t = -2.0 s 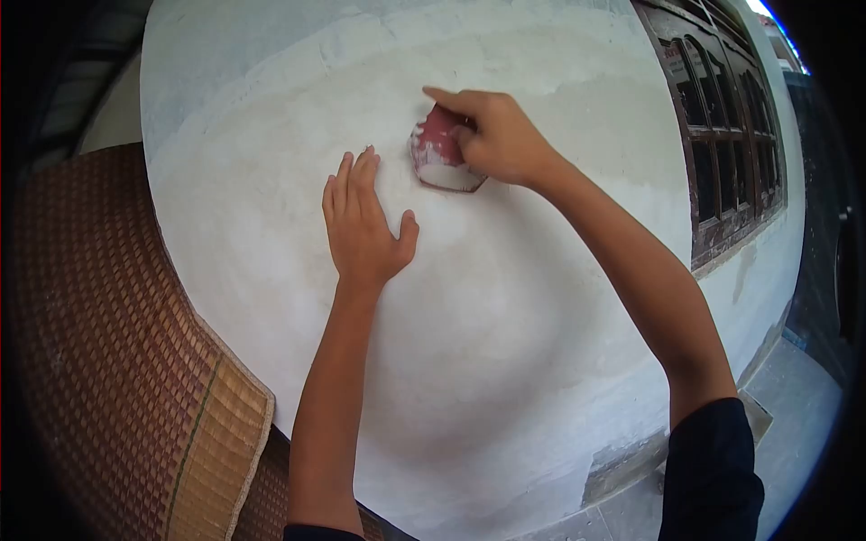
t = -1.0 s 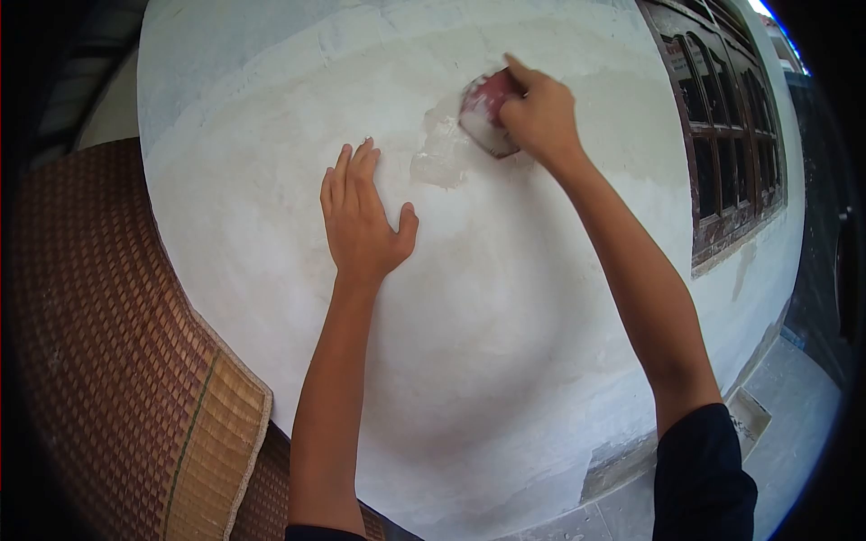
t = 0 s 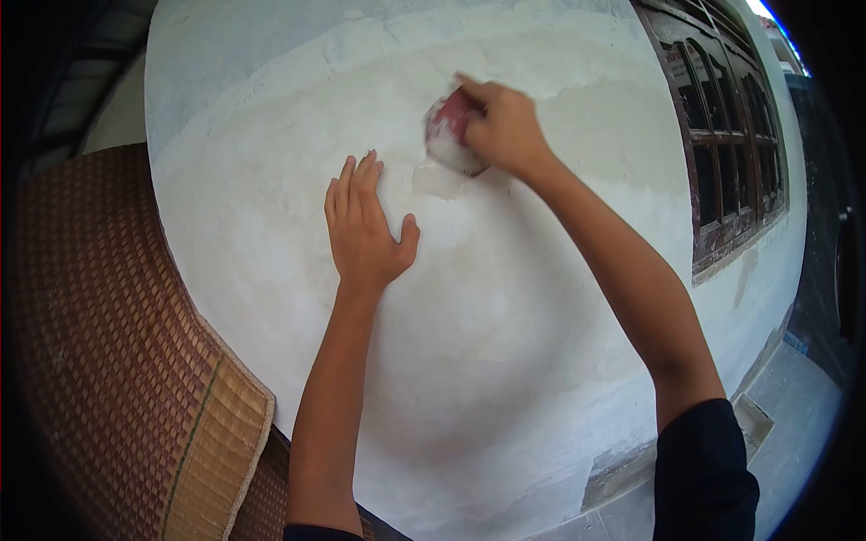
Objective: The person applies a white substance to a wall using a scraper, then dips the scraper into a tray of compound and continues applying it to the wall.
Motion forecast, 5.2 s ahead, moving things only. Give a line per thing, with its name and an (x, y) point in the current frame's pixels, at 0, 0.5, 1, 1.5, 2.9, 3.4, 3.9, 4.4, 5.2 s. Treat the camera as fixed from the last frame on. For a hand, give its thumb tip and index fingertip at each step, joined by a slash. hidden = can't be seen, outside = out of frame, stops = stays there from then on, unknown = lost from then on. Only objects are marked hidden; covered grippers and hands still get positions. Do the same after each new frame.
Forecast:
red plastic scraper: (457, 131) (475, 111) (442, 156) (485, 126) (733, 327) (726, 355) (725, 362) (736, 390) (740, 426)
right hand: (475, 114)/(459, 75) (496, 100)/(497, 54) (463, 138)/(448, 99) (507, 115)/(507, 77) (748, 320)/(746, 306) (737, 352)/(737, 344) (734, 359)/(734, 353) (743, 389)/(741, 385) (747, 424)/(746, 424)

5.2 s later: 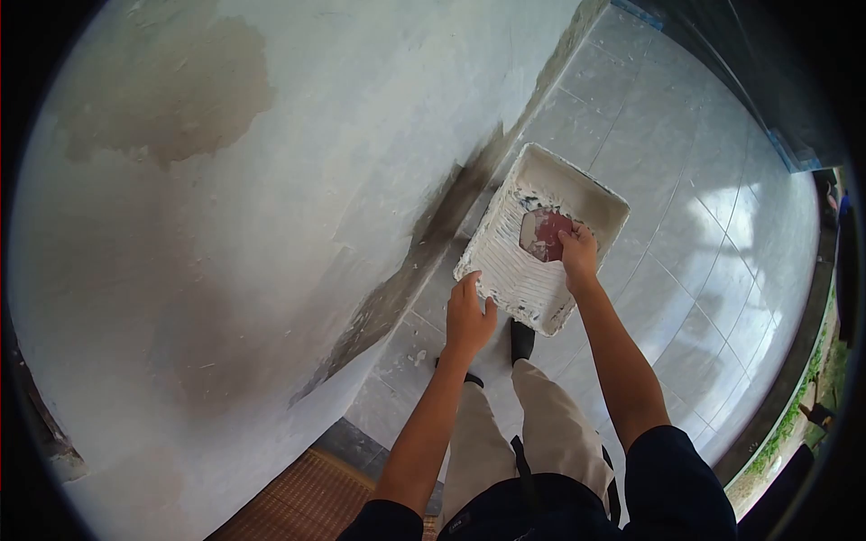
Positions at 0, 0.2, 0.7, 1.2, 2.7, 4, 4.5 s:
red plastic scraper: (545, 234) (549, 222) (540, 177) (534, 171) (530, 189) (530, 224) (497, 274)
left hand: (488, 301)/(477, 272) (492, 272)/(485, 241) (494, 240)/(480, 206) (476, 259)/(445, 271) (478, 261)/(449, 270) (473, 263)/(450, 270) (433, 285)/(424, 275)
right hand: (560, 230)/(559, 224) (561, 221)/(560, 216) (551, 177)/(547, 164) (542, 171)/(534, 159) (537, 175)/(530, 165) (538, 214)/(533, 201) (508, 261)/(503, 249)

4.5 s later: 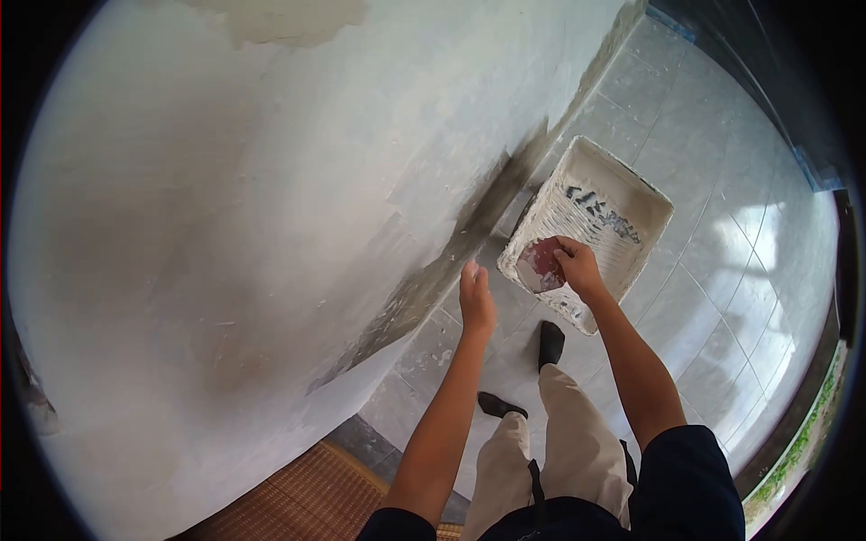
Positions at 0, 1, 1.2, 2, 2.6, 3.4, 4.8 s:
red plastic scraper: (543, 265) (159, 497) (123, 532) hidden hidden hidden hidden
left hand: (478, 269)/(467, 260) (178, 538)/(148, 522) outside unknown
right hand: (555, 252)/(550, 240) (171, 510)/(151, 494) outside/(110, 526) unknown

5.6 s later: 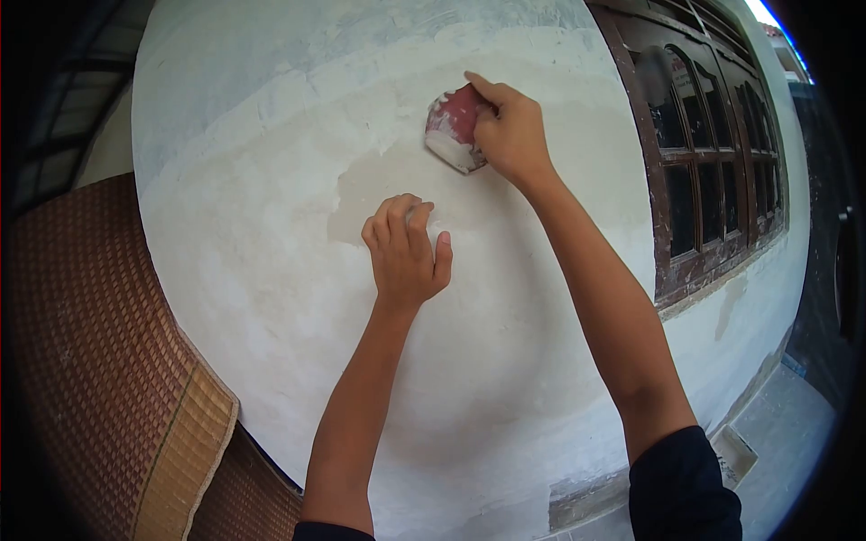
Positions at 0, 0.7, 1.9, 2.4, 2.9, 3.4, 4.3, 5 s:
red plastic scraper: (459, 128) (521, 109) (468, 170) (437, 261) (438, 263) (455, 256) (465, 204) (440, 221)
left hand: (442, 232)/(428, 201) (443, 232)/(429, 201) (381, 258)/(362, 229) (363, 271)/(345, 244) (365, 272)/(347, 245) (379, 267)/(362, 240) (394, 269)/(380, 247) (395, 270)/(382, 247)
right hand: (478, 112)/(469, 77) (536, 96)/(540, 67) (500, 190)/(501, 162) (439, 300)/(424, 270) (433, 305)/(428, 271) (495, 265)/(474, 201) (487, 190)/(475, 149) (472, 208)/(450, 170)

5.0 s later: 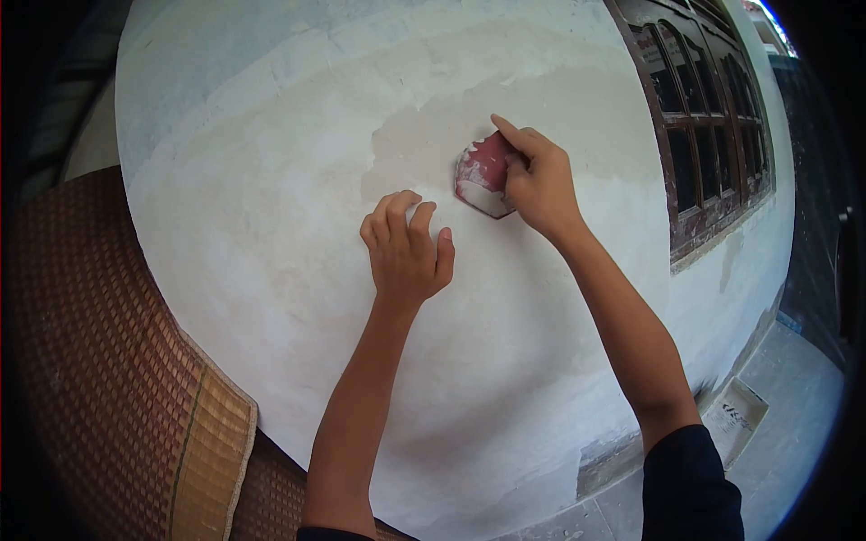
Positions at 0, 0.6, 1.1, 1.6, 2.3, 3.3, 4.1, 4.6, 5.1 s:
red plastic scraper: (487, 174) (479, 166) (518, 128) (570, 187) (705, 309) (732, 367) (753, 368) (753, 387) (738, 390)
left hand: (441, 229)/(431, 202) (443, 230)/(432, 203) (449, 232)/(431, 200) (507, 263)/(493, 227) (680, 335)/(682, 326) (698, 373)/(697, 379) (721, 391)/(720, 382) (723, 409)/(720, 399) (700, 432)/(688, 420)
right hand: (520, 159)/(495, 123) (504, 154)/(486, 114) (551, 127)/(552, 89) (601, 181)/(599, 149) (720, 305)/(716, 293) (740, 367)/(741, 360) (760, 365)/(759, 363) (759, 384)/(758, 381) (742, 390)/(740, 385)

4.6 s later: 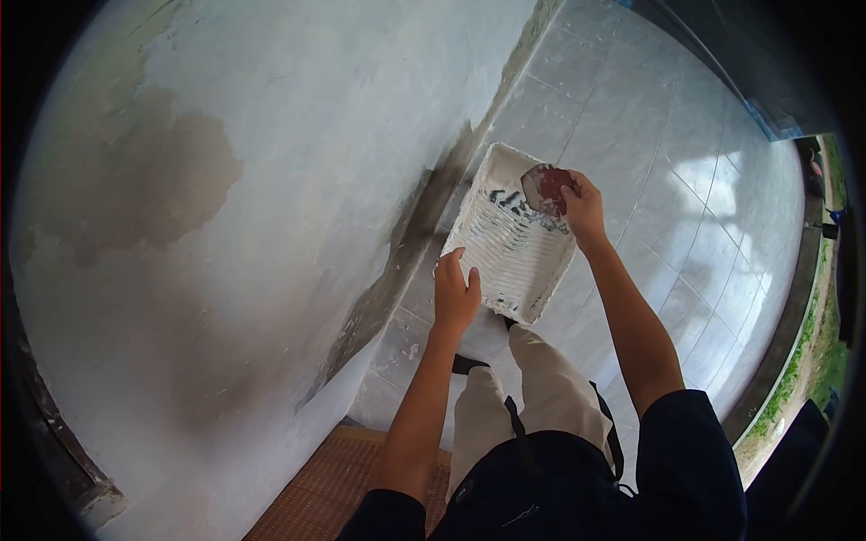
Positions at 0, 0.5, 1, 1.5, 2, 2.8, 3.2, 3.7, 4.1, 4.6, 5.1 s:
red plastic scraper: (547, 191) (515, 174) (505, 172) (506, 170) (500, 187) (506, 181) (502, 190) (526, 182) (524, 181) (517, 185) (510, 209)
left hand: (473, 273)/(461, 250) (456, 278)/(424, 266) (460, 273)/(425, 271) (460, 274)/(427, 271) (460, 274)/(427, 270) (463, 274)/(431, 270) stops
right hand: (562, 186)/(559, 174) (524, 172)/(518, 160) (512, 169)/(505, 160) (511, 169)/(503, 160) (513, 186)/(497, 176) (513, 172)/(506, 161) (510, 179)/(502, 168) (538, 176)/(534, 164) (536, 178)/(529, 164) (526, 173)/(521, 161) (517, 199)/(512, 187)

